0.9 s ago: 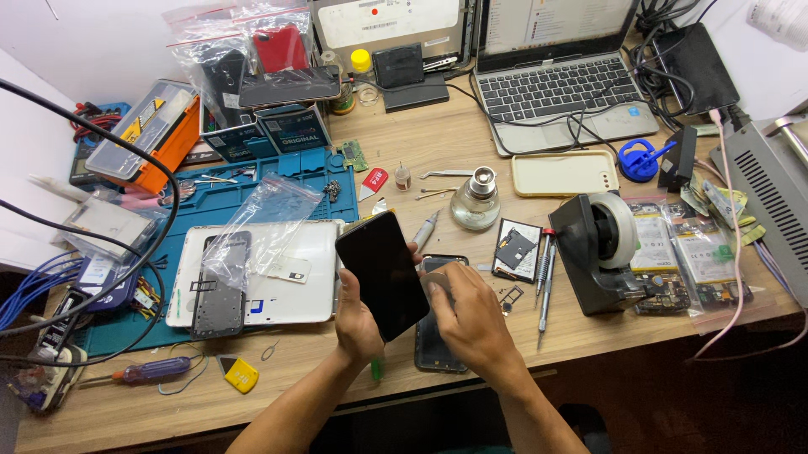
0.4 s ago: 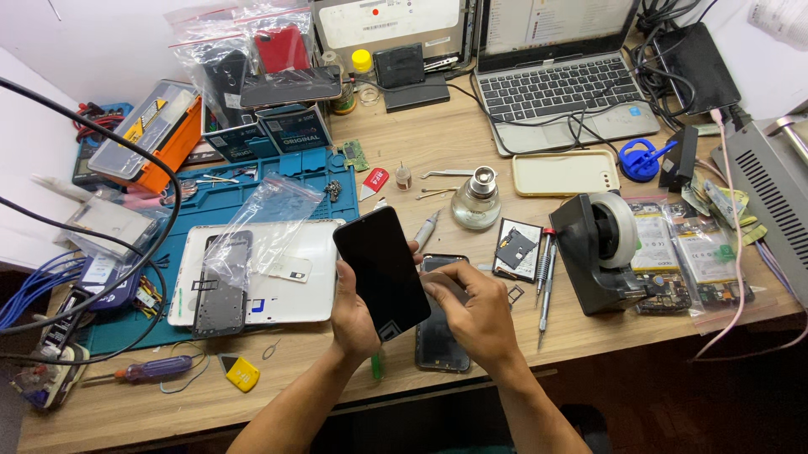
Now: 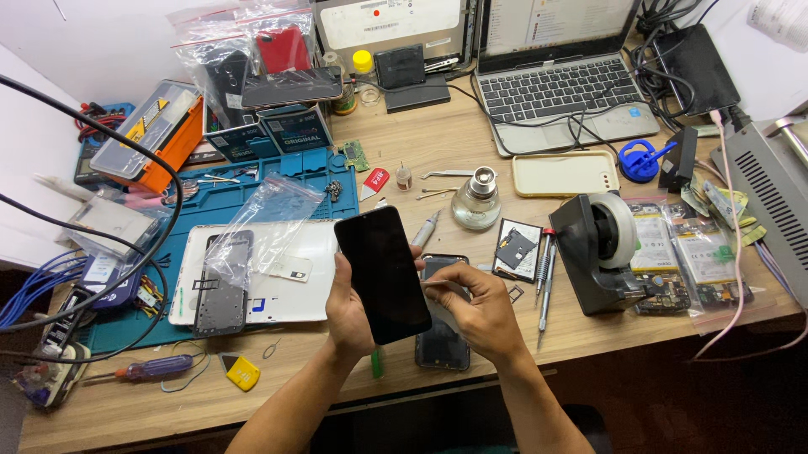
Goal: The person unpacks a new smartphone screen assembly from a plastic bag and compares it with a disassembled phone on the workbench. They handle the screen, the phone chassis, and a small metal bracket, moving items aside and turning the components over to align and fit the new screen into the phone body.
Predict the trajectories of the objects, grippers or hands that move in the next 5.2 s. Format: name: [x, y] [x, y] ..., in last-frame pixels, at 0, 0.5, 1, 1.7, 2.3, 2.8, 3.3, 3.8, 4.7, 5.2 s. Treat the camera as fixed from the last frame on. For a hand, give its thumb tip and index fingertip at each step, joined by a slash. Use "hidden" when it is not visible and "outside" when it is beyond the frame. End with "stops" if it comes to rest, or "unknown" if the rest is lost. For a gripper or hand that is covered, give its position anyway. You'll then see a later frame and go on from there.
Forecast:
black smartphone screen assembly: [383, 275] [393, 281] [394, 283] [393, 277] [391, 274] [390, 276] [389, 277] [387, 278] [367, 271] [404, 289]
thin silver pry card: [438, 288] [447, 275] [448, 276] [440, 270] [425, 268] [422, 269] [421, 267] [421, 267] [430, 337] [445, 286]
left hand: [342, 265]/[405, 248] [356, 272]/[419, 258] [358, 270]/[408, 247] [360, 261]/[366, 229] [397, 273]/[379, 219] [408, 291]/[380, 217] [406, 296]/[391, 234] [402, 293]/[390, 237] [402, 286]/[340, 221] [441, 329]/[364, 235]
right hand: [428, 292]/[426, 290] [436, 281]/[435, 275] [429, 280]/[428, 274] [423, 278]/[423, 271] [413, 268]/[409, 259] [410, 269]/[407, 260] [411, 270]/[407, 258] [410, 269]/[407, 256] [421, 320]/[421, 321] [441, 273]/[438, 277]

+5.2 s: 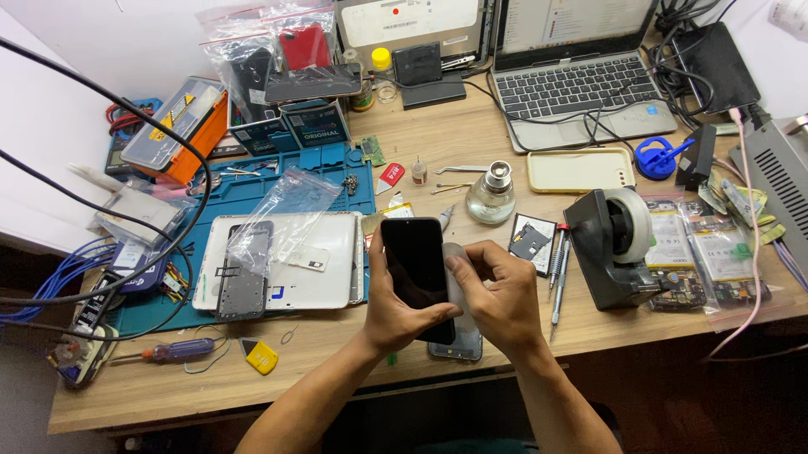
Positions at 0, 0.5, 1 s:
left hand: [454, 317]/[380, 225] [458, 317]/[386, 225] [441, 323]/[409, 230]
right hand: [455, 262]/[451, 266] [462, 252]/[458, 255] [453, 240]/[447, 245]

